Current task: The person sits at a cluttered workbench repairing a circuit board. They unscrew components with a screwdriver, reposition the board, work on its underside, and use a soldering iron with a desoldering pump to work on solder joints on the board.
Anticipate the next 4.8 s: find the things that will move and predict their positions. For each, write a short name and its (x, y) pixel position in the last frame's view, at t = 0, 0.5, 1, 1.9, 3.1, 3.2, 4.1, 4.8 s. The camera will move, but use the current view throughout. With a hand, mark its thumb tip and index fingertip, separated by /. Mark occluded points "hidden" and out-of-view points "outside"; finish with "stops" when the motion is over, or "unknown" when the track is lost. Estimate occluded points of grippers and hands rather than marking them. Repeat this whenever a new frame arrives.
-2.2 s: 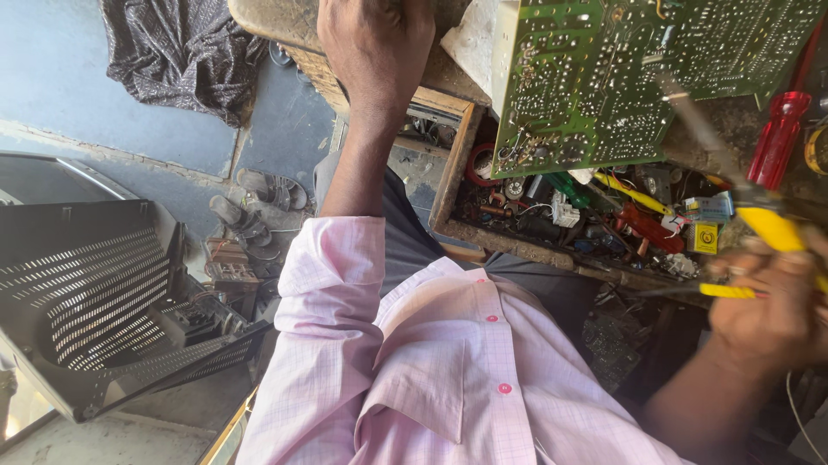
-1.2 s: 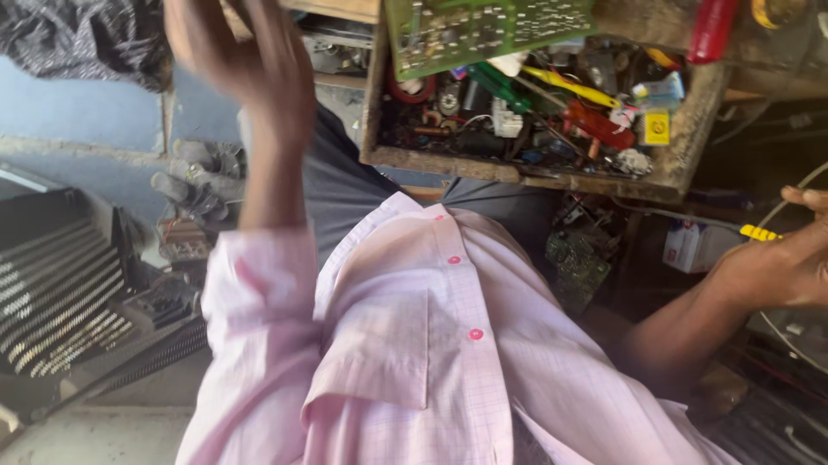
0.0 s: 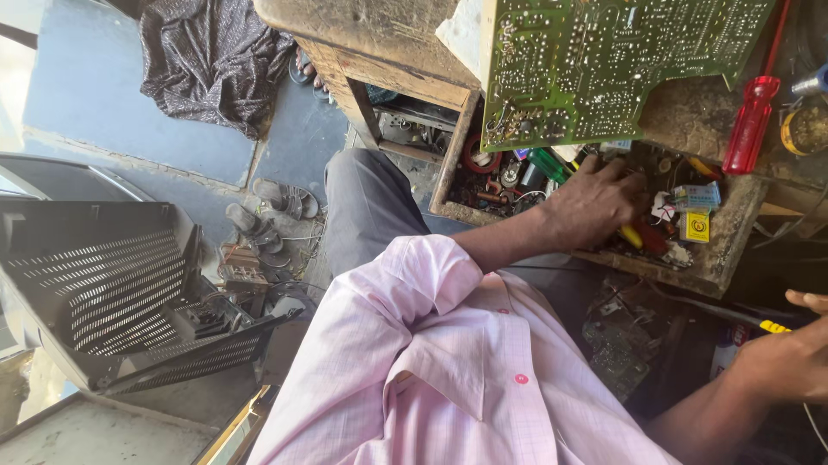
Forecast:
yellow-handled soldering iron: (774, 327) (767, 330) (783, 332) (631, 135) (622, 140) (621, 140) (618, 142) (616, 148)
yellow toothbrush: (626, 232) (615, 239) (660, 248) (440, 241) (421, 206) (419, 204) (409, 180) (418, 137)
left hand: (615, 216)/(643, 201) (587, 221)/(615, 214) (608, 247)/(652, 222) (425, 253)/(433, 224) (405, 211)/(412, 196) (405, 208)/(413, 192) (396, 185)/(401, 157) (417, 148)/(398, 99)
right hand: outside/(801, 309) outside/(791, 312) outside/(812, 310) (654, 165)/(670, 154) (647, 169)/(664, 156) (645, 169)/(662, 157) (647, 172)/(661, 161) (643, 182)/(656, 167)

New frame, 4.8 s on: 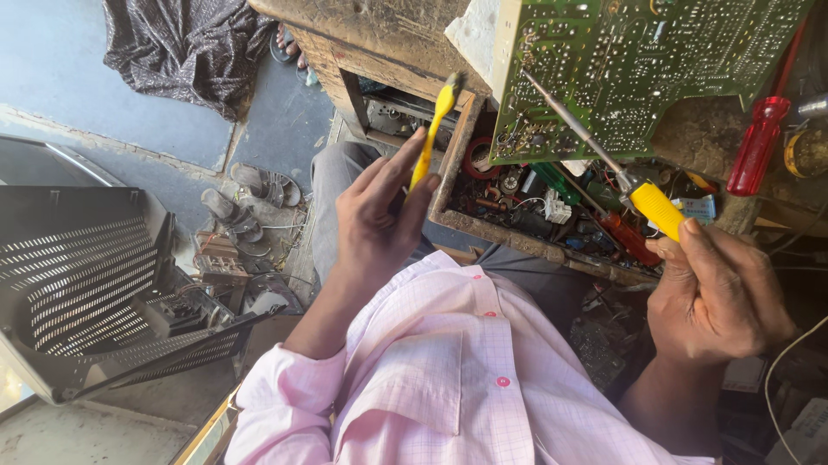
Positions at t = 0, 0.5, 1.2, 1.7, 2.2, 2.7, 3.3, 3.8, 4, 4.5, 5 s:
yellow-handled soldering iron: (643, 195) (649, 201) (771, 218) (652, 201) (635, 193) stops
yellow toothbrush: (426, 155) (515, 105) (522, 121) (438, 154) (433, 174) stops
left hand: (434, 181)/(418, 131) (497, 171)/(502, 111) (508, 188)/(507, 118) (438, 195)/(428, 143) (443, 201)/(431, 166) stops
right hand: (668, 232)/(685, 222) (676, 232)/(690, 224) (779, 273)/(802, 258) (678, 240)/(694, 226) (659, 227)/(677, 220) (658, 227)/(676, 218) (659, 228)/(675, 216) stops

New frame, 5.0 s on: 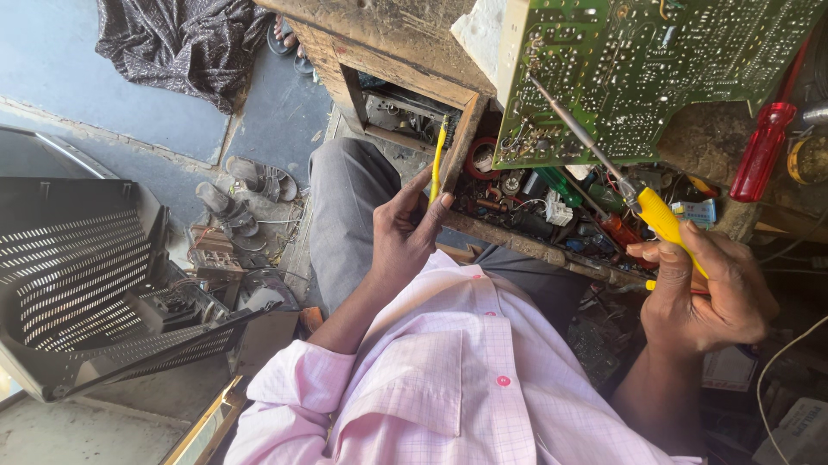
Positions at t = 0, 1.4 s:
yellow toothbrush: (435, 178) (525, 107)
left hand: (447, 199)/(438, 166) (513, 182)/(513, 112)

